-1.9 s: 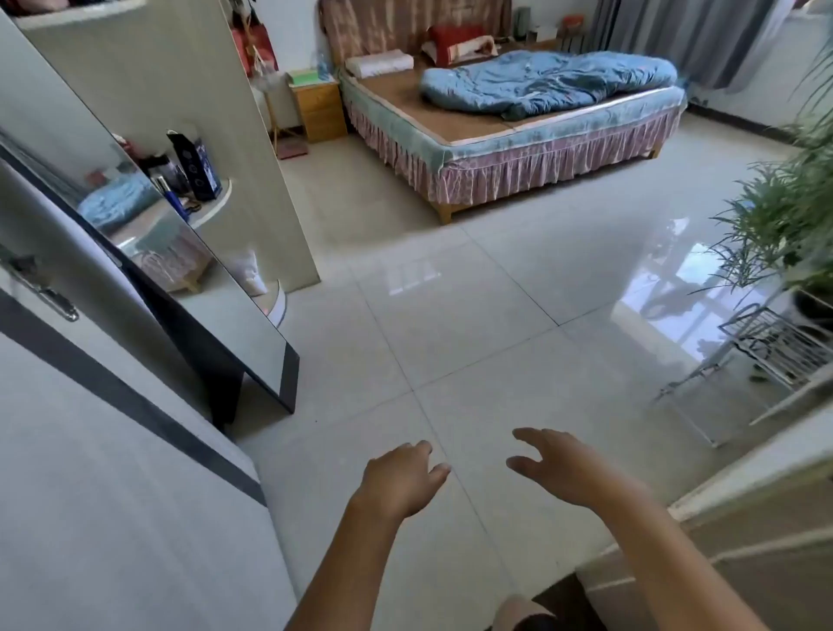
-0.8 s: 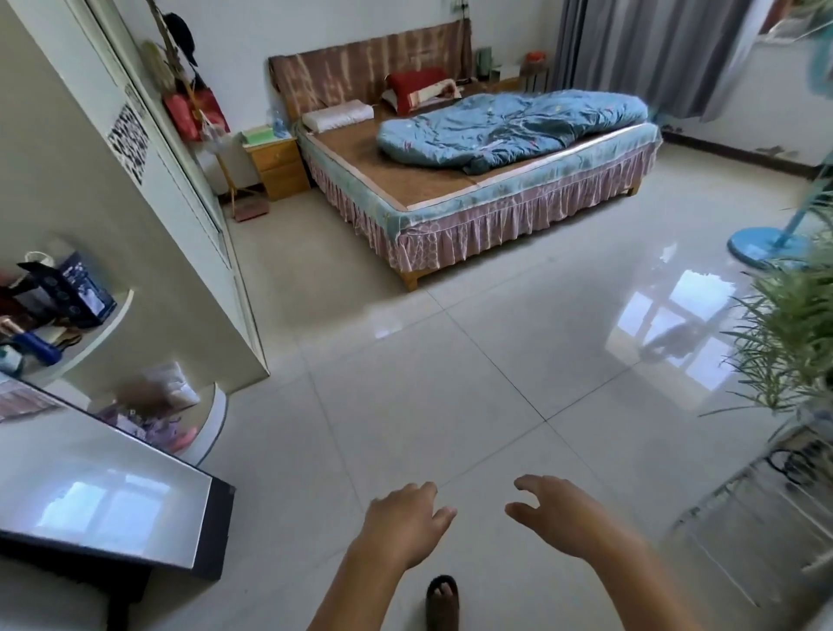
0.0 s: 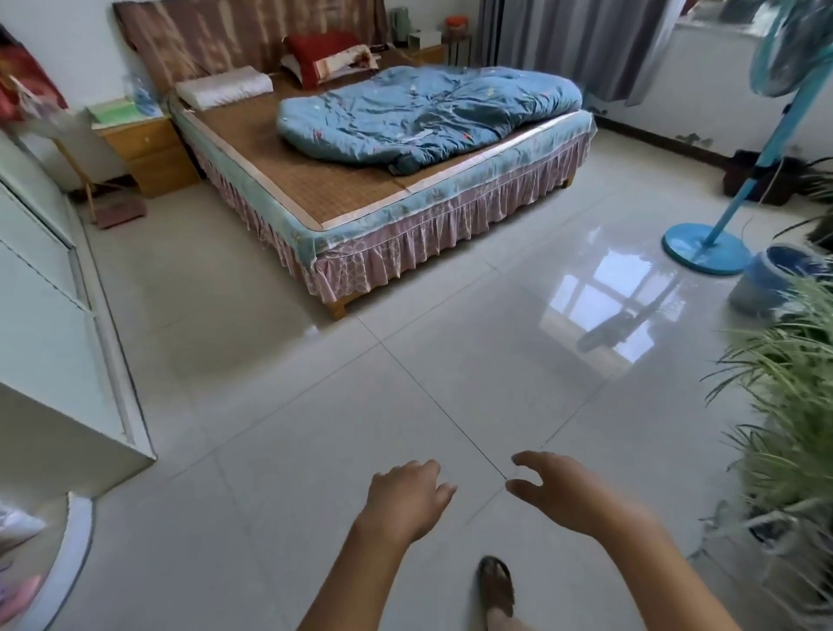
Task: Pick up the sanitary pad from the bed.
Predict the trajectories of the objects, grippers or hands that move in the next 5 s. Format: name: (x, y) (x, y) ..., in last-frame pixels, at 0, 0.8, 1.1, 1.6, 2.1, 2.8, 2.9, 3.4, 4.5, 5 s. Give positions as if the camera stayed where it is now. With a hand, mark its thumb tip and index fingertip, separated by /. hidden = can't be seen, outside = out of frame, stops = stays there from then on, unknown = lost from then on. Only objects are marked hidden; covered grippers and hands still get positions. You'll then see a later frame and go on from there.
white sanitary pad with floral back: (422, 134) (422, 134) (422, 134) (422, 134) (422, 134) (422, 134) (422, 134) (418, 133) (417, 121) (402, 93)
left hand: (452, 469)/(437, 462) (448, 235)/(438, 246) (428, 190)/(419, 200) (435, 146)/(427, 156) (458, 112)/(451, 123) (433, 92)/(428, 100) (431, 91)/(425, 99) (419, 105)/(414, 112) (413, 105)/(407, 114) (403, 86)/(401, 97)
right hand: (506, 468)/(509, 445) (478, 234)/(480, 234) (452, 189)/(456, 191) (459, 143)/(462, 146) (479, 108)/(479, 113) (451, 87)/(450, 92) (448, 88)/(448, 94) (423, 124)/(421, 128) (414, 111)/(413, 112) (398, 80)/(397, 84)

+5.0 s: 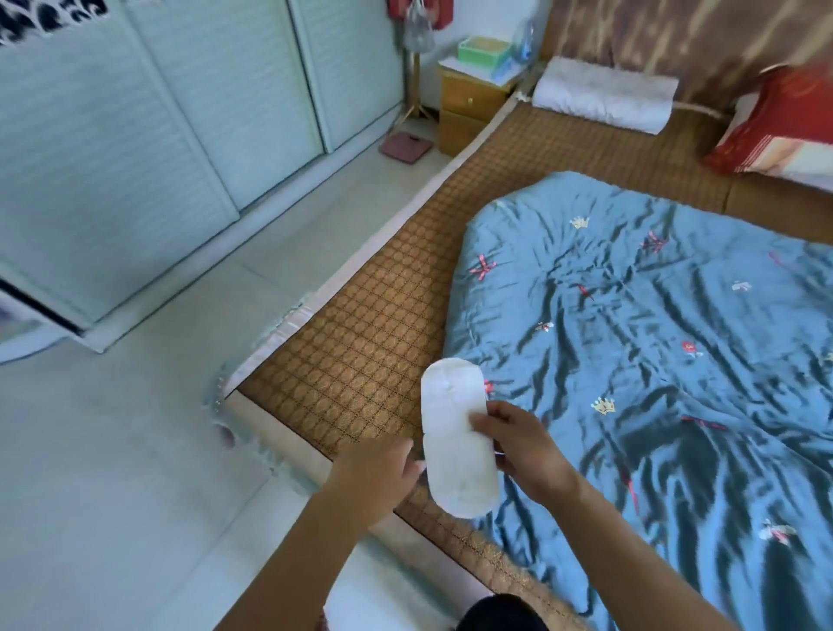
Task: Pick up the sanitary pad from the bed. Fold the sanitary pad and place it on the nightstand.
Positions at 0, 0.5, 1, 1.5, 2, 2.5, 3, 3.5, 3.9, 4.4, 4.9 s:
white sanitary pad with floral back: (458, 437) (195, 435) (85, 378) (67, 258) (96, 186) (147, 135) (240, 81) (314, 44) (367, 21) outside outside
left hand: (415, 454)/(398, 454) (119, 473)/(133, 452) (3, 407)/(24, 393) outside/(1, 266) (40, 174)/(56, 180) (118, 122)/(132, 129) (214, 71)/(221, 79) (289, 37)/(294, 46) (349, 15)/(355, 23) outside outside
right hand: (462, 417)/(456, 417) (185, 417)/(184, 419) (62, 353)/(65, 353) (54, 236)/(58, 238) (90, 164)/(91, 165) (146, 119)/(143, 118) (243, 65)/(241, 64) (317, 32)/(315, 30) (371, 9)/(369, 9) outside outside

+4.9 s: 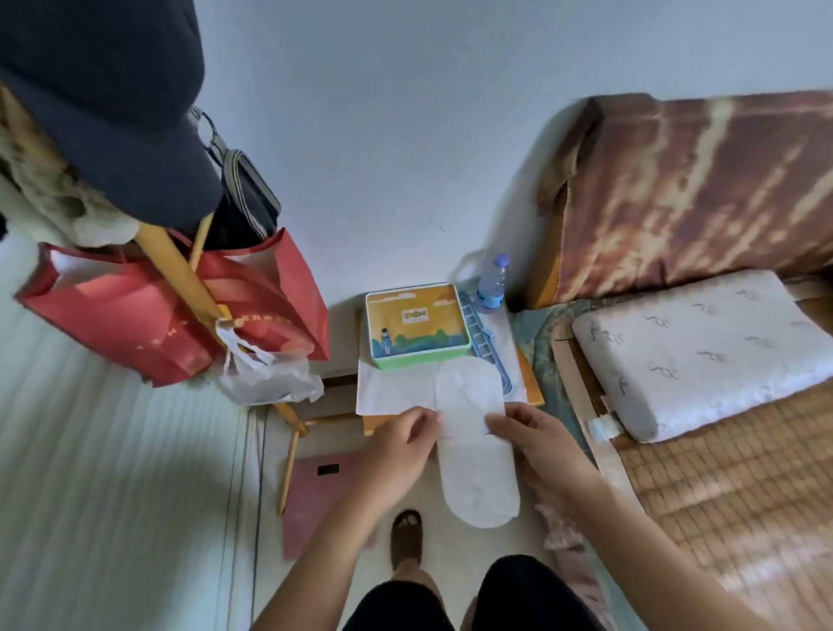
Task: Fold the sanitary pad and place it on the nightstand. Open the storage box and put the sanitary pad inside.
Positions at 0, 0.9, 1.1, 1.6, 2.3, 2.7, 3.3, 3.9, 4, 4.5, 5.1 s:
white sanitary pad with floral back: (475, 441) (452, 343) (450, 343) (432, 341) (423, 384) stops
yellow illustrated storage box lid: (416, 321) (416, 321) (416, 321) (416, 321) (416, 321) (416, 321) (417, 319) (416, 321) (416, 320) (412, 304) (492, 352)
left hand: (440, 415)/(446, 437) (421, 310)/(428, 306) (434, 323)/(426, 305) (422, 340)/(405, 331) (398, 382)/(396, 381) (401, 374)/(398, 373) (384, 328)/(367, 313) (386, 326)/(371, 324) (388, 325)/(370, 322) (387, 312)/(371, 320) (459, 358)/(444, 349)
right hand: (484, 417)/(479, 418) (474, 320)/(463, 316) (473, 326)/(460, 317) (445, 344)/(447, 347) (431, 385)/(432, 383) (440, 380)/(443, 373) (466, 315)/(467, 318) (465, 322)/(472, 312) (466, 315)/(473, 310) (438, 297)/(448, 276) (517, 358)/(538, 342)

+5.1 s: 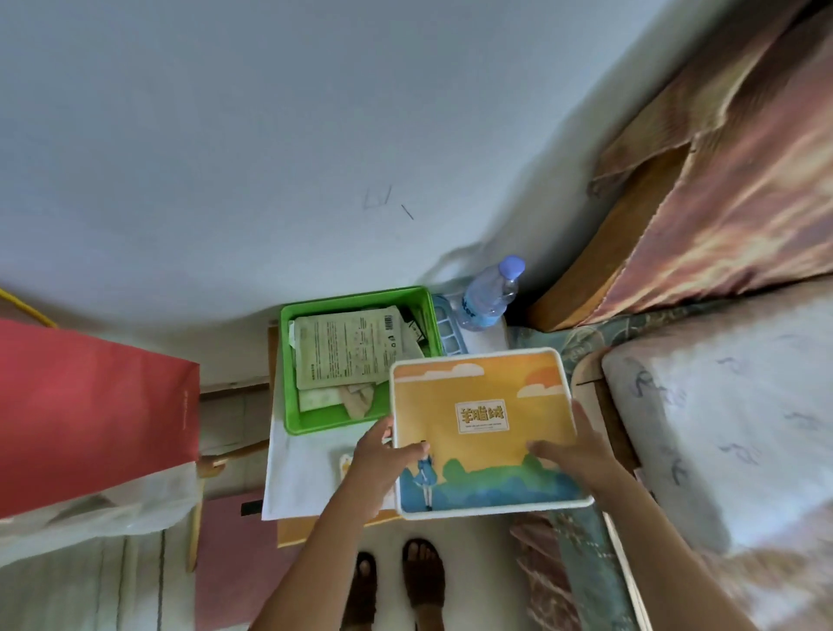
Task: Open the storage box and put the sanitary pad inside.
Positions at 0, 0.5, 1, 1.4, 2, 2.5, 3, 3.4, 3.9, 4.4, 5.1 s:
white sanitary pad with floral back: (348, 466) (348, 466) (348, 466) (383, 477) (380, 449) (344, 333) (349, 329) (351, 331) (351, 331) (351, 331) hidden
yellow illustrated storage box lid: (487, 431) (534, 462) (523, 446) (522, 445) (522, 445) (522, 445) (522, 445) (522, 443) (541, 456) (453, 426) (368, 363)
left hand: (433, 453)/(409, 420) (497, 466)/(469, 425) (468, 463)/(447, 421) (370, 483)/(377, 438) (372, 431)/(364, 435) (340, 344)/(333, 344) (377, 367)/(371, 350) (457, 450)/(441, 433) (478, 461)/(475, 430) (366, 438)/(359, 405) (281, 377)/(279, 350)
right hand: (530, 452)/(561, 411) (575, 492)/(599, 466) (570, 472)/(597, 439) (513, 467)/(515, 448) (470, 463)/(469, 444) (463, 447)/(457, 436) (458, 442)/(455, 430) (494, 464)/(494, 432) (522, 496)/(532, 439) (508, 438)/(532, 398) (439, 368)/(438, 349)

